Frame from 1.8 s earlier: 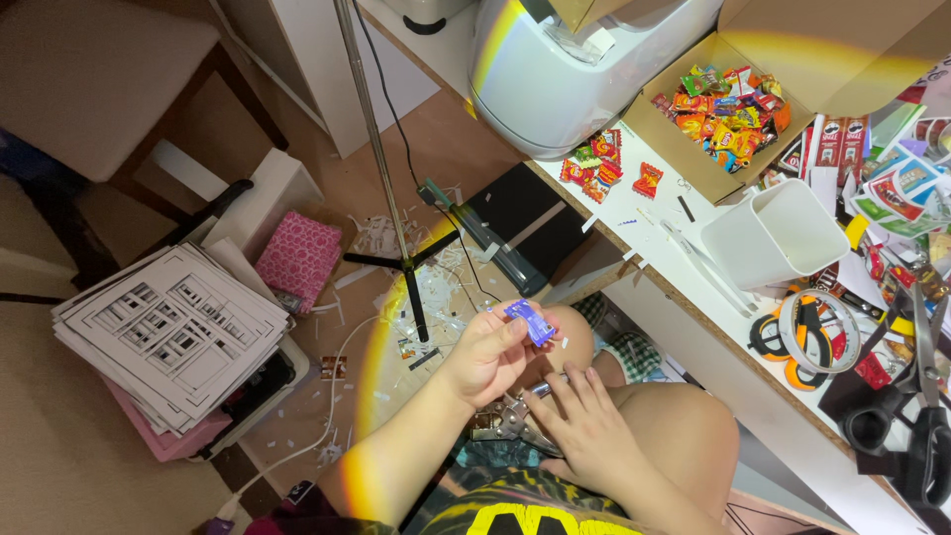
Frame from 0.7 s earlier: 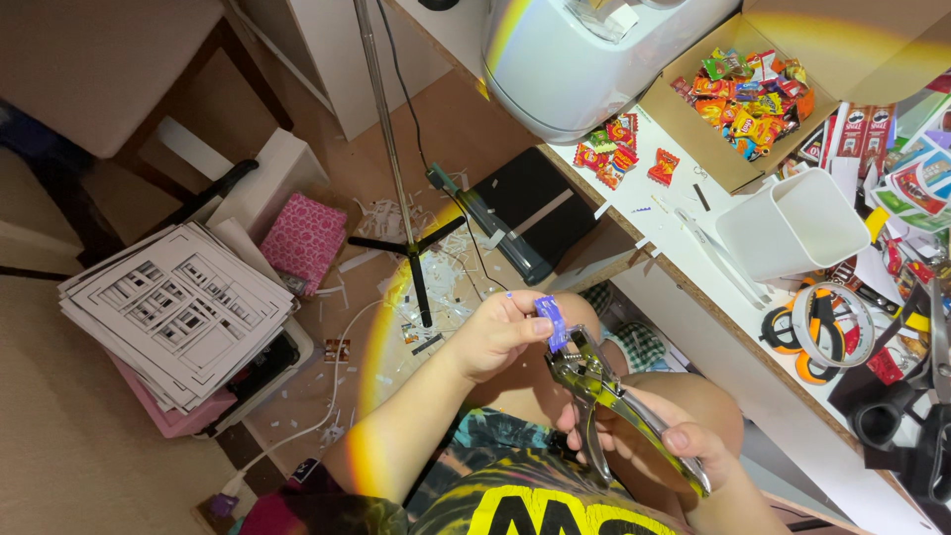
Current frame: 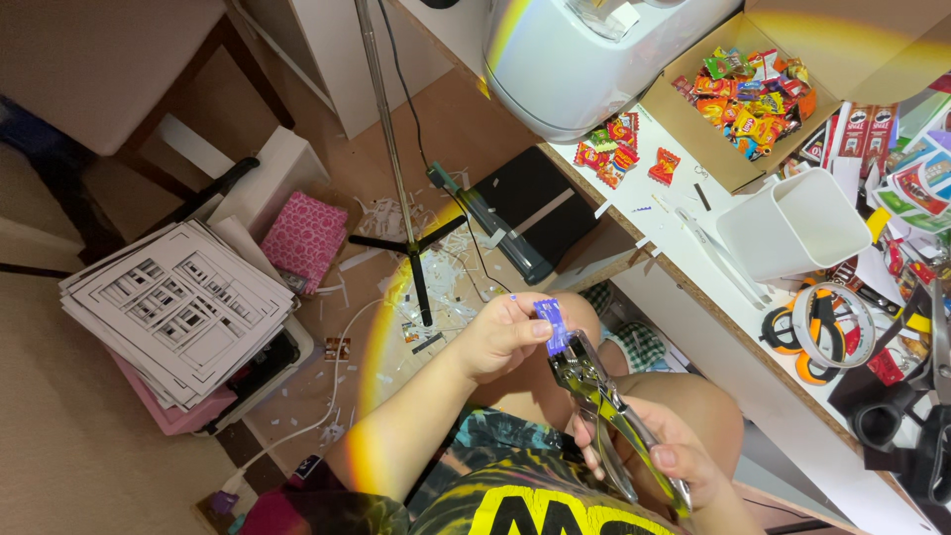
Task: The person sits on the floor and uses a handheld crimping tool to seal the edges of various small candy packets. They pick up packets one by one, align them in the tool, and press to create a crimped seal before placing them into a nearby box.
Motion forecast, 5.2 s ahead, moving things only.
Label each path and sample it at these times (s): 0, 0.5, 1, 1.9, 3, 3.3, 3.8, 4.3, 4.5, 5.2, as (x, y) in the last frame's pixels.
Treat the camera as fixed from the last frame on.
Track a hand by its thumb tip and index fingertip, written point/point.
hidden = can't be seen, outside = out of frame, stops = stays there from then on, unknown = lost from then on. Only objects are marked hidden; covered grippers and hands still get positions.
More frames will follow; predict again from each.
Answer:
purple candy packet: (551, 325) (557, 292) (595, 323) (558, 301) (594, 289) (805, 52) (789, 55) stops
metal crimping pliers: (596, 391) (576, 361) (592, 384) (566, 407) (524, 408) stops
red candy packet: (664, 166) (664, 166) (664, 166) (664, 166) (664, 166) (664, 166) (603, 235) (550, 296) (561, 313) (559, 335)
left hand: (551, 330)/(564, 325) (610, 406)/(616, 351) (620, 433)/(621, 396) (547, 297)/(553, 269) (519, 278)/(532, 257) (528, 307)/(525, 251) (555, 319)/(562, 272) (563, 292)/(574, 279) (561, 299)/(593, 282) (561, 340)/(577, 326)
right hand: (651, 454)/(582, 429) (574, 422)/(580, 367) (574, 423)/(560, 397) (564, 468)/(555, 378) (607, 304)/(601, 313) (706, 160)/(709, 145) (672, 202)/(677, 204) (596, 320)/(591, 309) (589, 336)/(575, 331) (579, 368)/(559, 363)

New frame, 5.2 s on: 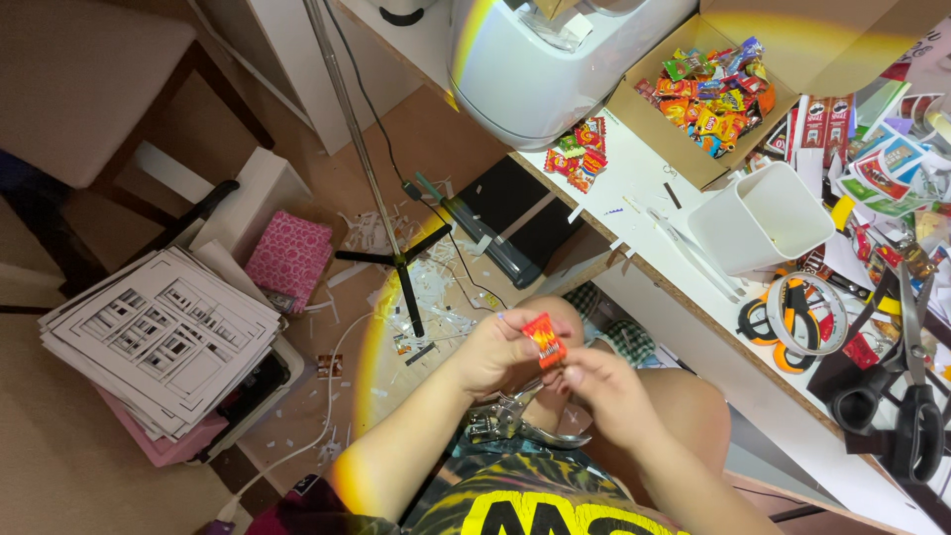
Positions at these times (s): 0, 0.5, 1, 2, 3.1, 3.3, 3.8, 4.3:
metal crimping pliers: (510, 418) (536, 396) (574, 375) (583, 390) (589, 409) (581, 419) (503, 419) (509, 420)
red candy packet: (544, 340) (511, 303) (534, 329) (542, 345) (543, 352) (526, 336) (537, 330) (539, 334)
left hand: (544, 346)/(559, 331) (509, 313)/(518, 291) (526, 330)/(545, 325) (539, 348)/(564, 350) (544, 364)/(552, 353) (525, 350)/(538, 329) (541, 350)/(543, 313) (546, 357)/(543, 316)
right hand: (564, 372)/(545, 368) (553, 451)/(545, 374) (628, 429)/(546, 390) (655, 434)/(559, 404) (645, 466)/(569, 416) (640, 470)/(559, 430) (546, 463)/(505, 409) (756, 242)/(734, 234)

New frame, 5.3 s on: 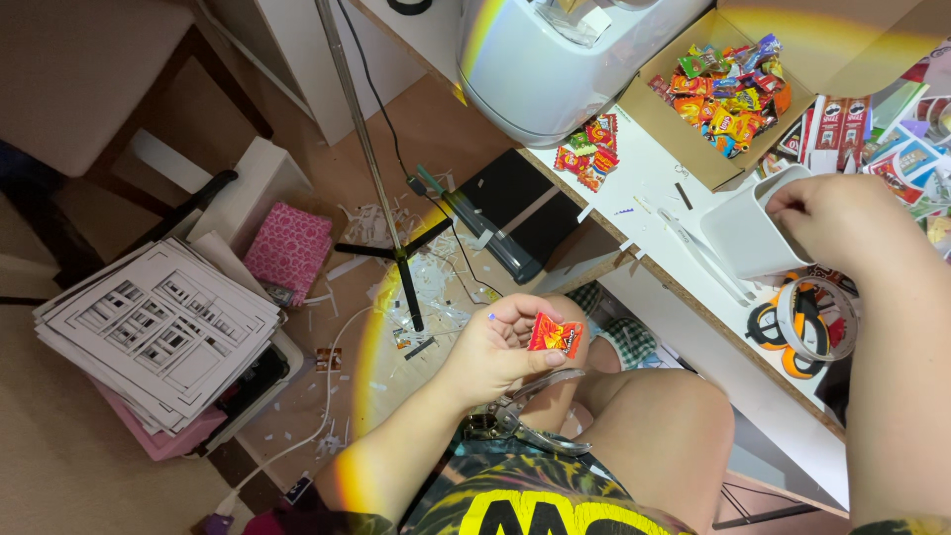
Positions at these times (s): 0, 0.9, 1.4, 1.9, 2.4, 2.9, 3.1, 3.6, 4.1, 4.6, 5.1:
metal crimping pliers: (508, 422) (508, 422) (508, 422) (508, 422) (508, 422) (508, 422) (508, 422) (508, 422) (583, 412) (573, 414) (579, 424)
red candy packet: (556, 337) (571, 336) (578, 347) (582, 360) (589, 333) (569, 336) (576, 343) (523, 303) (525, 310) (530, 322) (535, 344)
left hand: (562, 362)/(556, 317) (585, 362)/(579, 314) (585, 366)/(591, 331) (587, 372)/(599, 351) (588, 373)/(567, 297) (579, 351)/(572, 329) (580, 356)/(574, 332) (532, 317)/(529, 293) (534, 327)/(536, 302) (539, 344)/(540, 322) (540, 372)/(544, 349)
right hand: (794, 214)/(772, 219) (603, 337)/(602, 333) (604, 351)/(610, 332) (609, 366)/(605, 353) (621, 355)/(620, 347) (587, 367)/(595, 359) (592, 372)/(604, 364) (532, 459)/(516, 382) (647, 455)/(552, 422) (650, 448)/(548, 419) (672, 449)/(562, 434)

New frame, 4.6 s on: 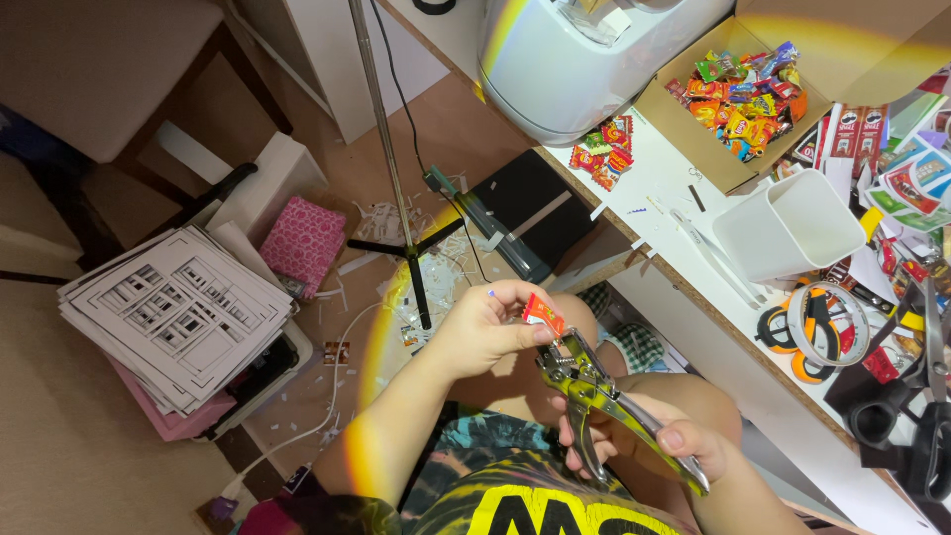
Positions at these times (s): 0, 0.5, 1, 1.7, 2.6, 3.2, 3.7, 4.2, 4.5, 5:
metal crimping pliers: (588, 386) (592, 401) (593, 398) (582, 362) (571, 378) (520, 397) stops
red candy packet: (542, 315) (548, 335) (548, 327) (584, 306) (553, 315) (536, 300) (572, 326) (701, 95) stops
orange and white candy packet: (605, 177) (605, 177) (605, 177) (605, 177) (605, 177) (605, 177) (605, 177) (605, 177) (605, 177) (565, 276)
left hand: (552, 335)/(553, 315) (552, 362)/(557, 340) (548, 354)/(556, 324) (611, 418)/(616, 352) (548, 319)/(565, 292) (528, 294)/(524, 285) (558, 312)/(558, 313) (517, 304)/(511, 241) (530, 320)/(547, 267) (571, 302)/(561, 249)
right hand: (660, 436)/(558, 409) (681, 440)/(571, 425) (668, 444)/(578, 435) (570, 419)/(553, 382) (587, 446)/(551, 402) (542, 443)/(538, 376) (587, 334)/(573, 333) (697, 168)/(689, 155) (613, 177)/(619, 154) (591, 276)/(589, 277)

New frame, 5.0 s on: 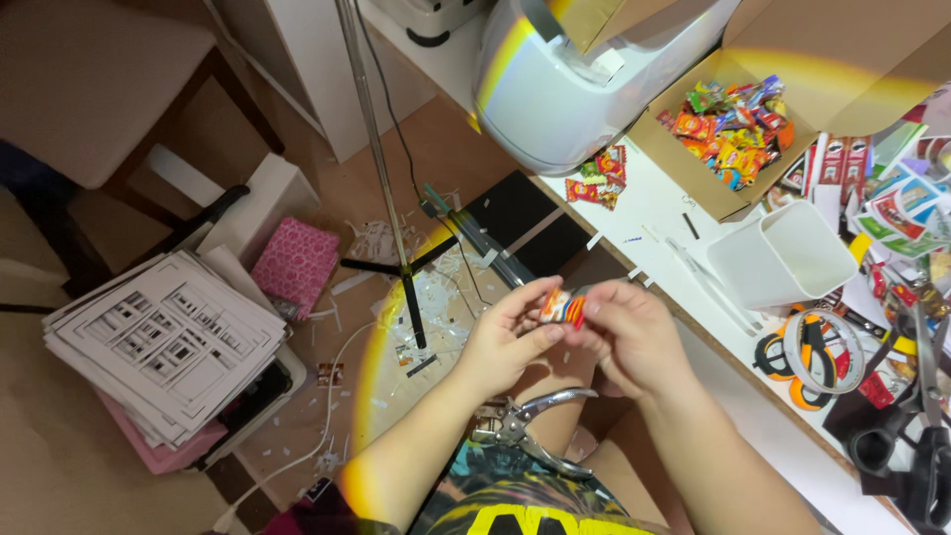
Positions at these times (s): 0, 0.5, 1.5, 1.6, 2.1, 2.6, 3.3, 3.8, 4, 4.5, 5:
metal crimping pliers: (516, 424) (516, 424) (573, 401) (575, 403) (585, 404) (589, 404) (595, 392) (607, 391) (639, 397) (598, 423) (611, 400)
orange and white candy packet: (563, 308) (542, 344) (519, 351) (524, 356) (529, 356) (544, 368) (540, 344) (539, 352) (538, 383) (538, 402) (541, 381)
left hand: (569, 333)/(557, 278) (547, 367)/(551, 335) (514, 349)/(534, 348) (521, 353)/(540, 352) (528, 359)/(547, 358) (544, 373)/(564, 373) (547, 364)/(544, 341) (546, 373)/(551, 344) (539, 399)/(555, 375) (533, 423)/(554, 375) (542, 398)/(550, 364)
right hand: (588, 305)/(586, 306) (561, 346)/(558, 349) (626, 442)/(546, 413) (630, 443)/(551, 418) (636, 442)/(553, 416) (651, 433)/(562, 424) (657, 454)/(551, 408) (664, 468)/(569, 410) (717, 460)/(587, 408) (673, 482)/(588, 483) (679, 467)/(556, 398)

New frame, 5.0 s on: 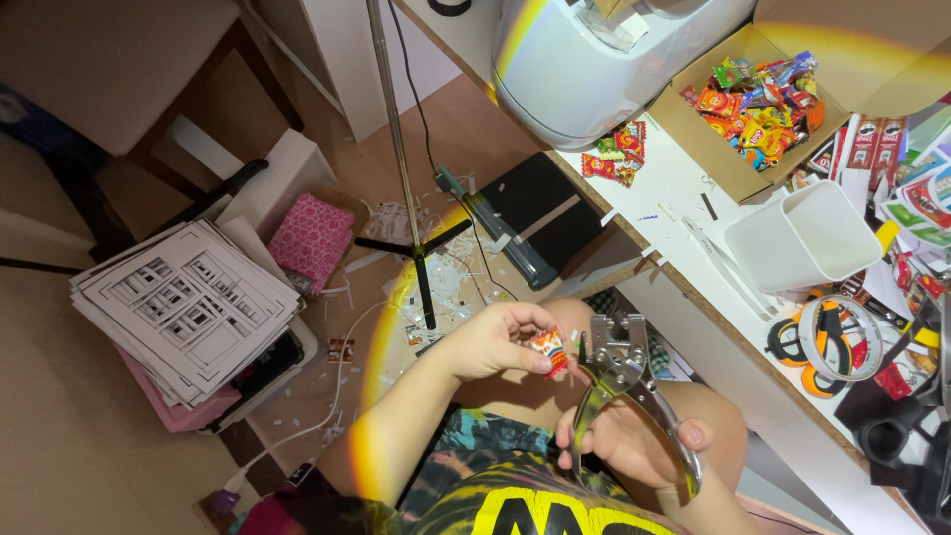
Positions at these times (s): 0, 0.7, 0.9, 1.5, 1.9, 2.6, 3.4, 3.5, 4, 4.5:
metal crimping pliers: (620, 370) (619, 372) (613, 366) (600, 387) (607, 391) (618, 393) (616, 409) (621, 400) (632, 369) (636, 366)
orange and white candy packet: (550, 352) (560, 356) (562, 354) (559, 324) (567, 338) (573, 347) (558, 373) (560, 361) (571, 346) (582, 349)
left hand: (550, 370)/(559, 338) (552, 382)/(571, 346) (555, 381)/(570, 352) (549, 309)/(570, 330) (566, 331)/(574, 346) (572, 340)/(587, 358) (561, 381)/(568, 383) (564, 374)/(572, 365) (576, 357)/(576, 342) (585, 353)/(581, 341)
right hand: (685, 435)/(564, 368) (684, 431)/(562, 373) (680, 429)/(562, 371) (652, 460)/(568, 407) (659, 459)/(571, 413) (692, 435)/(580, 402) (695, 445)/(587, 426) (699, 439)/(590, 429) (678, 434)/(587, 367) (678, 439)/(596, 378)

